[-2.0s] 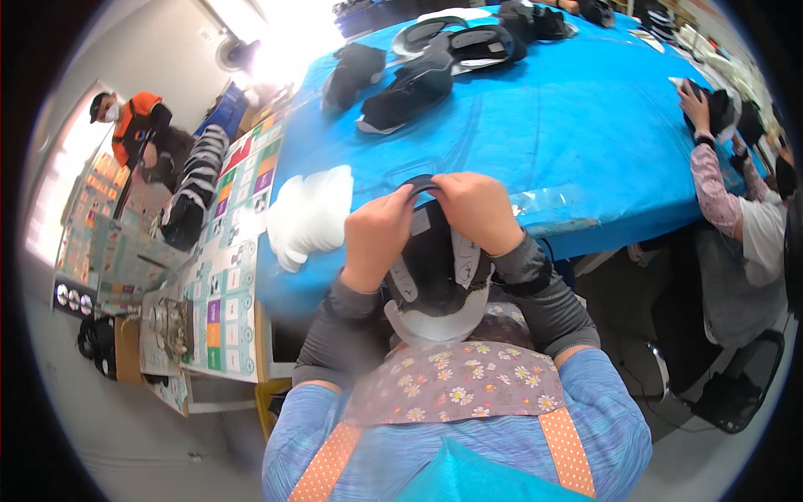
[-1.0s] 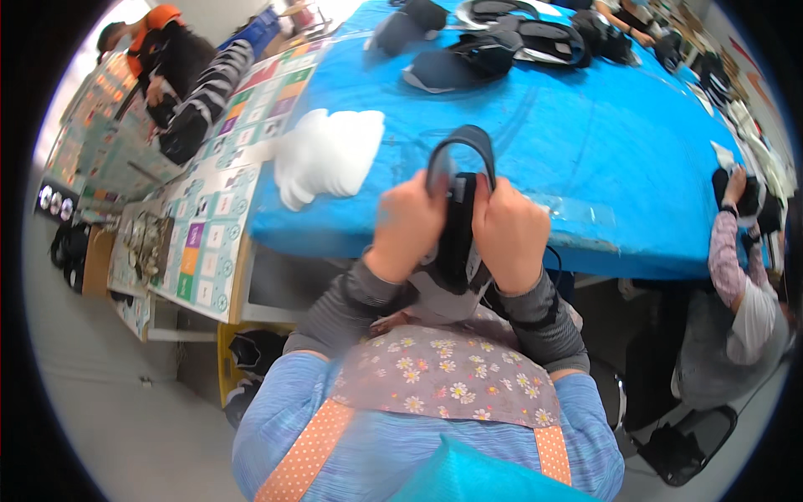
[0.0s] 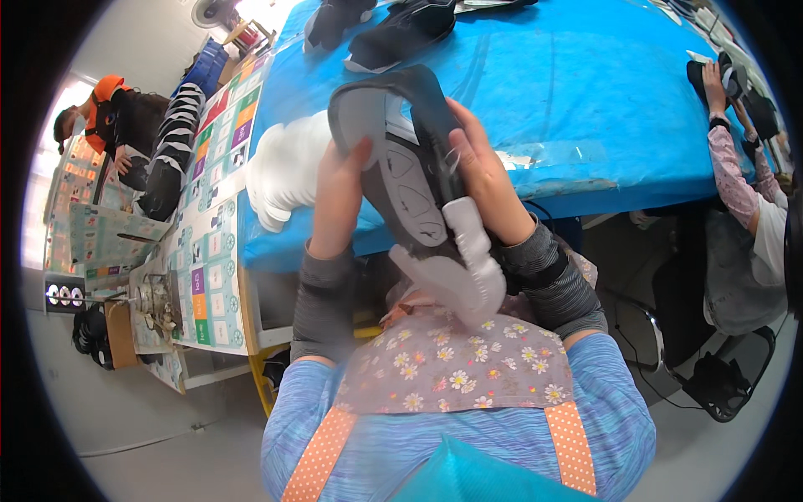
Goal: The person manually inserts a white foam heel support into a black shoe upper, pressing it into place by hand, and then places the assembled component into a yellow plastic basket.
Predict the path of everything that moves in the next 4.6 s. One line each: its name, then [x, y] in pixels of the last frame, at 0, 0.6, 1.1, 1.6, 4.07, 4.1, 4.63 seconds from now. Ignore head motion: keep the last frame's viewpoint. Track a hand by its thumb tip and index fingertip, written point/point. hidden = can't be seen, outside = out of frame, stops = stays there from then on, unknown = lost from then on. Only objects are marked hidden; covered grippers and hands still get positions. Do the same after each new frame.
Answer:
black shoe upper: [412, 188] [484, 193] [407, 187] [192, 282] [197, 291] stops
white foam heel support: hidden hidden hidden hidden [463, 157] [465, 159] [507, 118]
left hand: [365, 138]/[371, 128] [397, 139]/[382, 117] [328, 154]/[339, 160] [205, 311]/[173, 312] [431, 137]/[455, 106] [439, 143]/[467, 111] [514, 143]/[548, 123]
right hand: [450, 136]/[447, 104] [508, 143]/[482, 109] [482, 141]/[474, 107] [478, 152]/[469, 130] [484, 152]/[460, 175] [488, 150]/[463, 173] [529, 139]/[505, 145]

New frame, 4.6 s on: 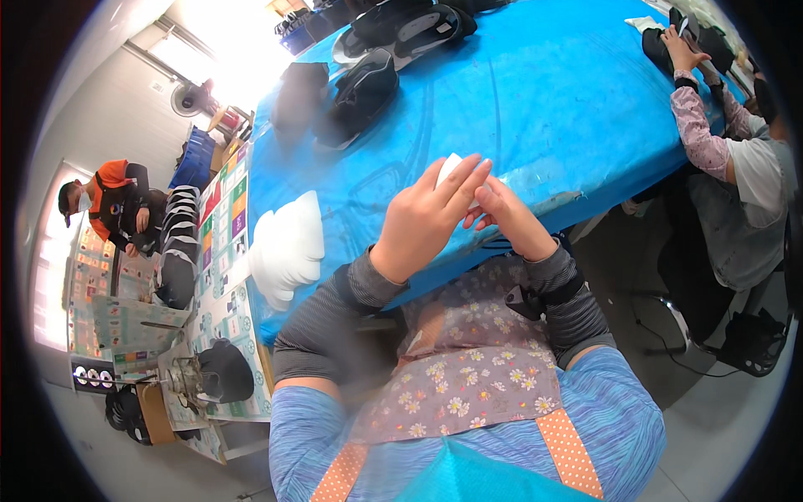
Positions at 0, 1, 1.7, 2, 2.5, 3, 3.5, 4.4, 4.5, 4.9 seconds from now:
black shoe upper: [361, 97] [361, 97] [361, 97] [374, 86] [338, 125] [410, 216] [412, 233] [414, 265] stops
white foam heel support: [449, 171] [457, 168] [490, 157] [482, 173] [500, 170] [408, 253] [393, 272] [360, 264] [360, 262] [359, 258]
left hand: [459, 193]/[484, 165] [441, 152]/[452, 120] [430, 128]/[431, 86] [369, 94]/[361, 92] [295, 151]/[303, 147] [342, 252]/[329, 242] [359, 227]/[367, 190] [330, 266]/[330, 223] stops
right hand: [473, 184]/[461, 193] [479, 178]/[463, 188] [503, 163]/[495, 161] [494, 182]/[493, 162] [510, 190]/[507, 149] [422, 283]/[426, 214] [414, 318]/[417, 226] [376, 303]/[393, 235] stops

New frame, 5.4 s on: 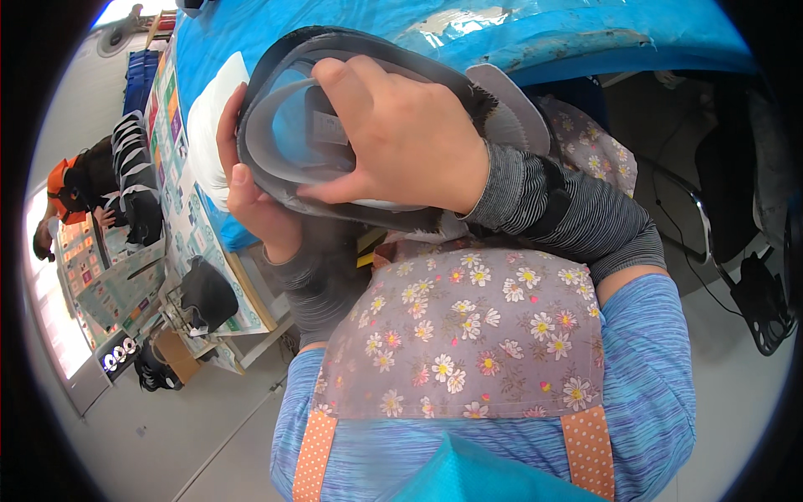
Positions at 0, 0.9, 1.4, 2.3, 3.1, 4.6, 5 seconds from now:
black shoe upper: [361, 125] [361, 135] [369, 138] [379, 145] [366, 139] [439, 171] [433, 171]
white foam heel support: [271, 136] [270, 142] [284, 138] [290, 152] [275, 157] hidden hidden
left hand: [237, 160]/[237, 89] [268, 133]/[245, 97] [266, 112]/[258, 95] [276, 109]/[264, 94] [271, 124]/[265, 127] [312, 75]/[308, 45] [318, 75]/[308, 34]
right hand: [318, 185]/[328, 80] [316, 190]/[312, 80] [318, 187]/[312, 79] [317, 79]/[335, 66] [313, 67]/[306, 53] [405, 55]/[412, 42] [364, 54]/[383, 28]

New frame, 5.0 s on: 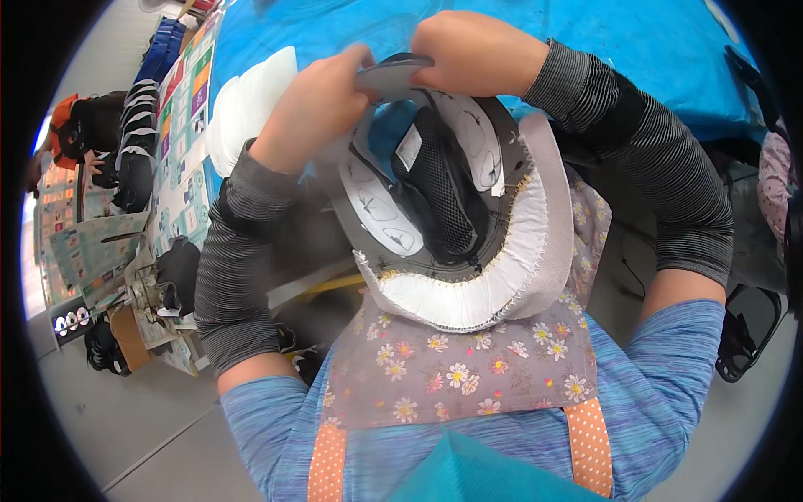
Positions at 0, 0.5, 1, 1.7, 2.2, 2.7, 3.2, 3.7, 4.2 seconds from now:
black shoe upper: [449, 195] [453, 202] [419, 223] [428, 219] [424, 213] [428, 213] stops
left hand: [369, 91]/[370, 53] [369, 137]/[353, 40] [357, 148]/[360, 114] [360, 107]/[342, 94] [356, 106]/[343, 95] [374, 93]/[365, 85] [383, 93]/[372, 84] [366, 110]/[350, 107] [354, 124]/[340, 117]
right hand: [417, 84]/[434, 67] [409, 81]/[412, 65] [422, 92]/[425, 78] [419, 87]/[419, 72] [415, 71]/[414, 63] [410, 75]/[412, 70] [449, 82]/[443, 74] [472, 88]/[466, 81] [483, 102]/[475, 90]

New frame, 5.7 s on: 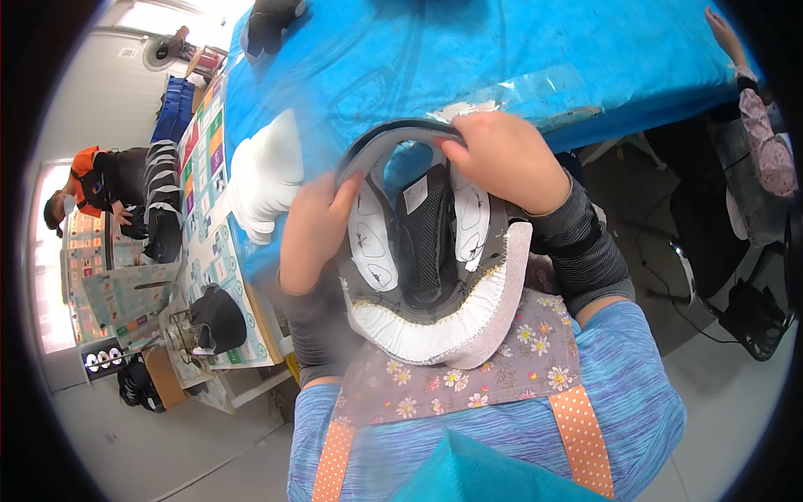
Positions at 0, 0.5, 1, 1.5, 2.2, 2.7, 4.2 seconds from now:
black shoe upper: [218, 320] [218, 320] [218, 320] [218, 320] [218, 320] [225, 314] [200, 319]
black shoe upper: [429, 245] [278, 119] [296, 166] [343, 164] [288, 213] [240, 244] [218, 320]
left hand: [356, 179]/[344, 187] [249, 107]/[269, 125] [212, 149]/[212, 133] [256, 157]/[242, 135] [265, 236]/[243, 229] [210, 339]/[208, 347] [204, 340]/[200, 337]
right hand: [447, 142]/[461, 134] [291, 74]/[311, 47] [355, 81]/[346, 37] [426, 43]/[392, 85] [353, 136]/[333, 111] [257, 240]/[244, 190] [207, 333]/[197, 283]

